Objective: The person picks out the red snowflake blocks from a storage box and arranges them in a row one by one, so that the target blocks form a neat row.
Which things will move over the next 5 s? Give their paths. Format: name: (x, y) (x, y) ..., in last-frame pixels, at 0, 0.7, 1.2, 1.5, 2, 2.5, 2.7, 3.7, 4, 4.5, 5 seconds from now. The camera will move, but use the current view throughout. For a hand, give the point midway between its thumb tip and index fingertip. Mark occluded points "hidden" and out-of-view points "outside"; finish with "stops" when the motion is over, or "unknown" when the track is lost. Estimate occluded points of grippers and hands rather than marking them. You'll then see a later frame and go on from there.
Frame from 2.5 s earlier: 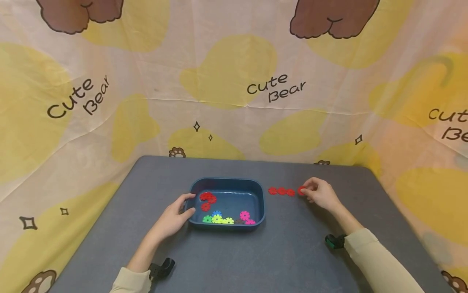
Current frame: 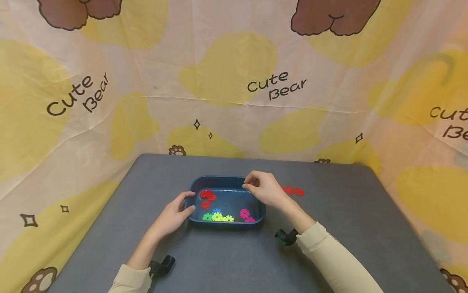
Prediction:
red snowflake block: (205, 205) (205, 205) (205, 205) (205, 205) (205, 205) (207, 206) (209, 205) (229, 198) (238, 198) (260, 194) (285, 192)
right hand: (241, 187) (219, 193) (208, 196) (204, 200) (201, 204) (204, 207) (205, 207) (224, 200) (233, 199) (257, 196) (283, 194)

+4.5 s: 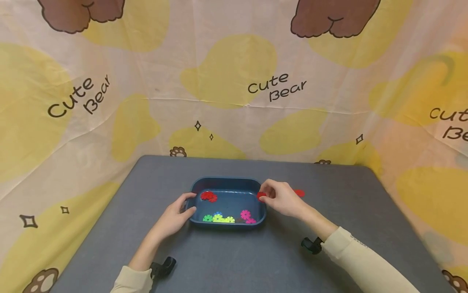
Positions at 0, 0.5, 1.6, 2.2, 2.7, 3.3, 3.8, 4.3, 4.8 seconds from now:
red snowflake block: (261, 195) (286, 193) (311, 190) (309, 193) stops
right hand: (257, 198) (283, 195) (307, 191) (307, 192) (304, 186) (283, 181) (258, 182) (234, 186) (217, 190)

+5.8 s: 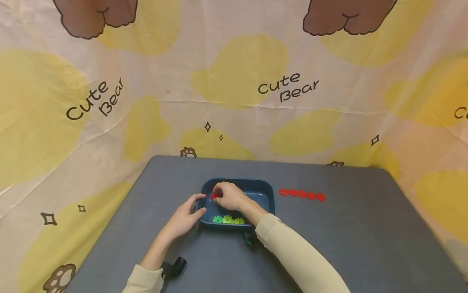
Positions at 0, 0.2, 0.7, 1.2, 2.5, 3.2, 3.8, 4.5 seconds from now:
red snowflake block: (214, 196) (215, 196) (218, 200) (223, 201) (255, 195) (296, 191) (326, 187) (331, 197)
right hand: (211, 197) (210, 198) (211, 203) (217, 205) (252, 196) (293, 193) (322, 188) (328, 196)

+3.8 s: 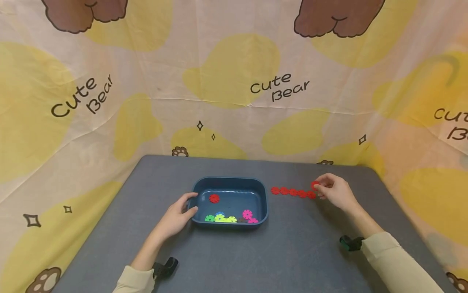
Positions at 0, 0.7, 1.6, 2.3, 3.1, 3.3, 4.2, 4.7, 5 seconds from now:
red snowflake block: (316, 186) (321, 195) stops
right hand: (313, 186) (318, 195) (309, 182) (277, 179) (245, 181) (236, 184) (212, 194) (209, 196) (209, 199)

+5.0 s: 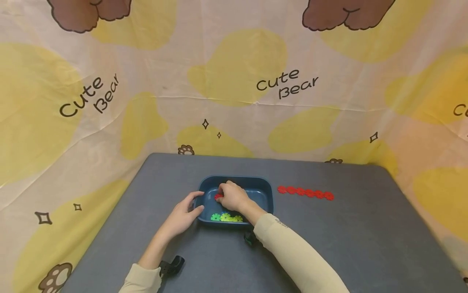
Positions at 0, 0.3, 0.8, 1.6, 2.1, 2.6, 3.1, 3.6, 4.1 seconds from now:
red snowflake block: (219, 196) (222, 197) (227, 197) (245, 199) (264, 198) (291, 194) (319, 191) (336, 191) (340, 197)
right hand: (215, 198) (217, 199) (223, 200) (240, 200) (261, 200) (289, 198) (316, 192) (333, 192) (337, 197)

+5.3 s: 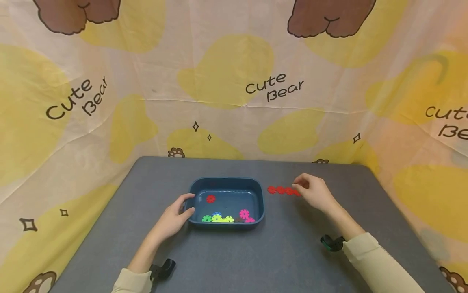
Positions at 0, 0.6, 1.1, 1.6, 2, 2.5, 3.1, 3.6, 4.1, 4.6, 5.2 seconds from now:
red snowflake block: (211, 199) (211, 199) (211, 199) (211, 199) (211, 199) (211, 199) (211, 199) (213, 202) (224, 199) (240, 195) (272, 192)
right hand: (291, 187) (257, 186) (235, 189) (215, 190) (207, 192) (207, 197) (207, 200) (209, 203) (219, 200) (236, 198) (268, 193)

